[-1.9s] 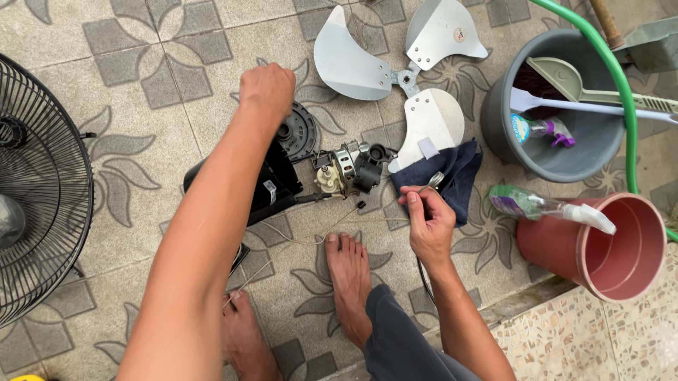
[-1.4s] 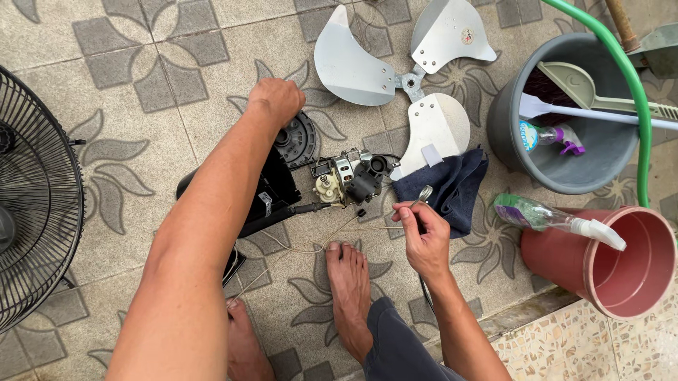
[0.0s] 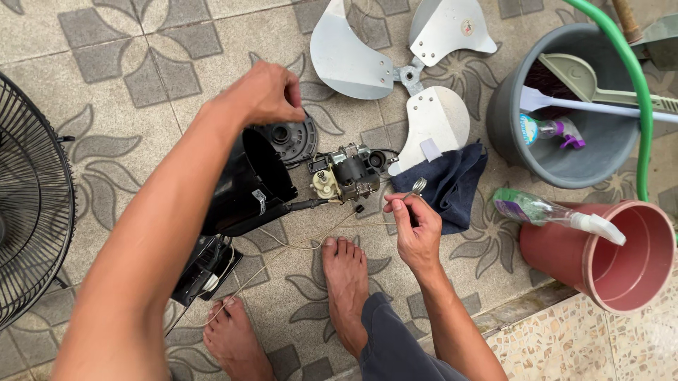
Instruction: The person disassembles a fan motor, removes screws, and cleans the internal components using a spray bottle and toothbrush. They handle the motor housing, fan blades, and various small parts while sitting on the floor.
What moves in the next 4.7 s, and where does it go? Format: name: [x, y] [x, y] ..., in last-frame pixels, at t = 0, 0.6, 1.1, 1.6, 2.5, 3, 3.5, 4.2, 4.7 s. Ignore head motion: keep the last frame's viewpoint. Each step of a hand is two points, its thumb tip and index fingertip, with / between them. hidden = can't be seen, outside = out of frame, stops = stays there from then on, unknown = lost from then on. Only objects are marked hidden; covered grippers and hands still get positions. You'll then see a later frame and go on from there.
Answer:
metal coil spring: [418, 186] [430, 183] [425, 188] [439, 201] [433, 138] [431, 122] [418, 120] [414, 116] [429, 119]
fan motor with black neck joint: [345, 175] [345, 175] [354, 176] [357, 184] [364, 180] [348, 166] [347, 164] [353, 166] [353, 164]
left hand: [297, 117]/[289, 109] [294, 146]/[313, 173] [334, 152]/[339, 175] [389, 235]/[370, 206] [401, 149]/[389, 135] [378, 127]/[363, 118] [380, 117]/[369, 107] [389, 118]/[372, 107] [394, 122]/[377, 109]
right hand: [395, 200]/[387, 197] [411, 197]/[405, 193] [406, 198]/[405, 181] [427, 201]/[426, 192] [425, 138]/[414, 134] [418, 122]/[411, 113] [397, 112]/[406, 110] [399, 110]/[399, 110] [413, 114]/[412, 119]

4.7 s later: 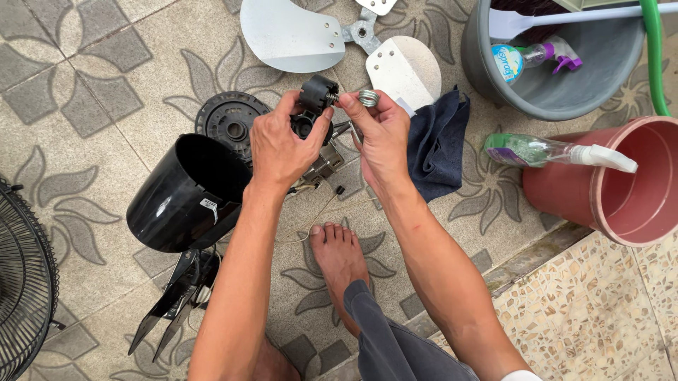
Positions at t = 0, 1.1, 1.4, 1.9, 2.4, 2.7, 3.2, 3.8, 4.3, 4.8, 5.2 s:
metal coil spring: [368, 98] [380, 105] [393, 107] [379, 98] [398, 132] [404, 175] [362, 215] [185, 327] outside outside outside
fan motor with black neck joint: [318, 151] [322, 142] [323, 142] [322, 142] [320, 141] [308, 162] stops
left hand: [328, 111]/[307, 99] [343, 114]/[312, 97] [342, 115]/[313, 102] [344, 118]/[312, 100] [345, 122]/[311, 106] [279, 178]/[301, 155] [276, 227]/[332, 211] outside/[148, 350] outside outside outside
right hand: [347, 98]/[349, 102] [368, 109]/[364, 113] [382, 109]/[378, 116] [366, 100]/[364, 104] [389, 128]/[384, 134] [401, 173]/[389, 179] [367, 227]/[339, 219] outside/[216, 372] outside outside [219, 352]/[211, 334]

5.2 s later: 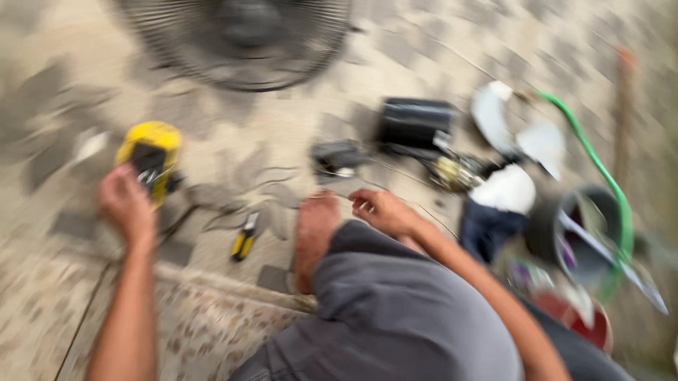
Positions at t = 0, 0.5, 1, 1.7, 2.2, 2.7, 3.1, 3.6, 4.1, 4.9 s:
metal coil spring: [178, 211] [179, 197] [180, 181] [180, 181] [180, 181] [180, 181] [180, 181] [180, 181] [180, 181] hidden
fan motor with black neck joint: [462, 173] [462, 173] [462, 173] [462, 173] [471, 172] [466, 171] [468, 173] [471, 170] [471, 173] [511, 209]
black plastic motor housing: [415, 127] [415, 127] [415, 127] [415, 127] [417, 127] [396, 132] [397, 137] [415, 130] [412, 133] [454, 156]
black mounting bracket with switch: [339, 159] [339, 159] [339, 159] [339, 159] [339, 159] [339, 159] [339, 159] [357, 166] [359, 160] [418, 160]
left hand: [124, 167]/[124, 169] [208, 158]/[185, 144] [294, 144]/[286, 126] [352, 95]/[345, 101] [442, 81]/[414, 98] [398, 91]/[389, 94] [358, 165]/[370, 136] [379, 170]/[392, 140] [378, 164]/[386, 136] [440, 164]/[459, 137]
right hand: [360, 212]/[354, 201] outside outside [538, 232]/[545, 221] [495, 171]/[512, 172] [485, 158]/[496, 153] [484, 161]/[493, 153] [486, 159]/[494, 150] [486, 161]/[495, 152] [529, 203]/[545, 193]

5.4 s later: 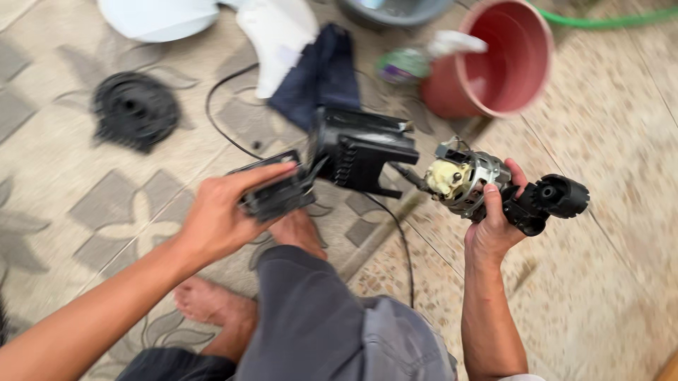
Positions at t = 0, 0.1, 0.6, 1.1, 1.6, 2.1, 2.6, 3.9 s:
fan motor with black neck joint: [477, 184] [502, 197] [485, 195] [432, 175] [419, 160] [419, 164] [420, 158] [347, 180]
black plastic motor housing: [360, 148] [410, 144] [441, 132] [404, 117] [388, 100] [386, 102] [385, 98] [361, 95]
black mounting bracket with switch: [273, 188] [328, 169] [368, 141] [337, 131] [329, 141] [342, 149] [321, 141] [321, 141]
left hand: [278, 210]/[290, 164] [341, 190]/[349, 146] [395, 149]/[391, 117] [359, 133]/[344, 103] [351, 143]/[326, 115] [368, 159]/[332, 124] [320, 179]/[301, 127] outside
right hand: [488, 189]/[512, 170] [515, 199]/[540, 187] [497, 194]/[518, 189] [439, 173]/[456, 158] [430, 155]/[448, 144] [432, 158]/[450, 151] [430, 154]/[443, 150] [98, 165]/[79, 107]

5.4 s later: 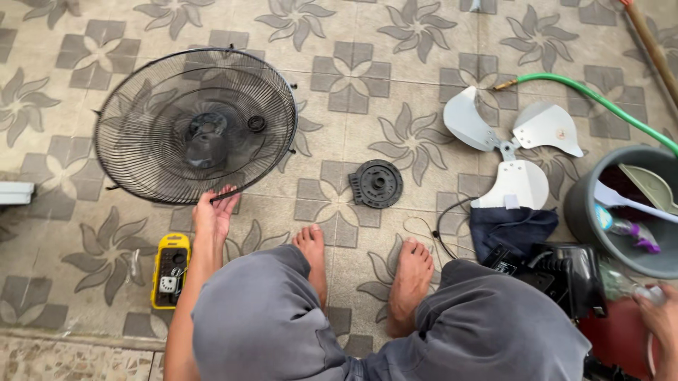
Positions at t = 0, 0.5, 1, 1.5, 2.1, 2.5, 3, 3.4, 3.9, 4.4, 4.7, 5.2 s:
round black slotted motor cover: [377, 184] [377, 184] [377, 184] [375, 211] [364, 98] [371, 90] [365, 88] [376, 85] [380, 93] [379, 102] [371, 93] [368, 90]
green spray bottle with white trigger: [630, 288] [592, 230] [543, 155] [423, 168] [404, 160] [394, 159] [398, 141] [396, 132] [392, 125] [401, 114] [408, 125] [383, 126]
left hand: [211, 191]/[215, 188] [232, 178]/[244, 206] [301, 181]/[299, 160] [358, 192]/[376, 157] [347, 49]/[368, 57] [341, 53]/[361, 52] [335, 28]/[359, 39] [344, 28]/[368, 36] [349, 37]/[372, 45] [356, 41]/[375, 53] [344, 33]/[368, 44] [338, 30]/[365, 42]

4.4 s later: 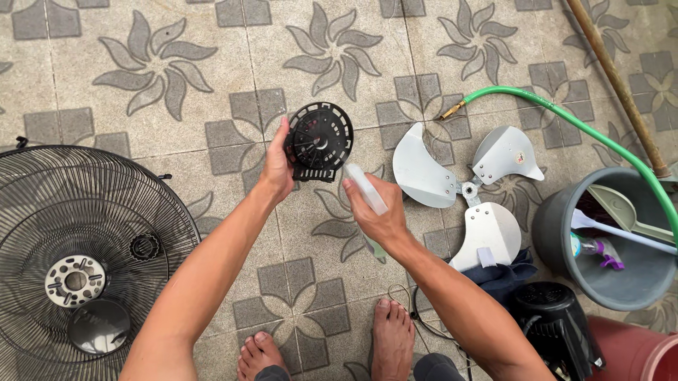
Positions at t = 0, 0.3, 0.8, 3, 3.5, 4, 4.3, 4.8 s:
round black slotted motor cover: [319, 141] [307, 133] [303, 131] [297, 138] [291, 139] [300, 138] [306, 131] [322, 147]
green spray bottle with white trigger: [369, 206] [379, 216] [348, 225] [381, 224] stops
green toothbrush: hidden hidden hidden hidden hidden [648, 207] [479, 136] [322, 154]
left hand: [283, 119]/[313, 125] [263, 114]/[301, 116] [253, 114]/[295, 114] [294, 120]/[318, 120] [267, 116]/[290, 123] [265, 119]/[291, 130] [258, 117]/[284, 117] [271, 131]/[306, 139]
right hand: [345, 182]/[347, 193] [356, 186]/[354, 196] [328, 216]/[336, 227] unknown

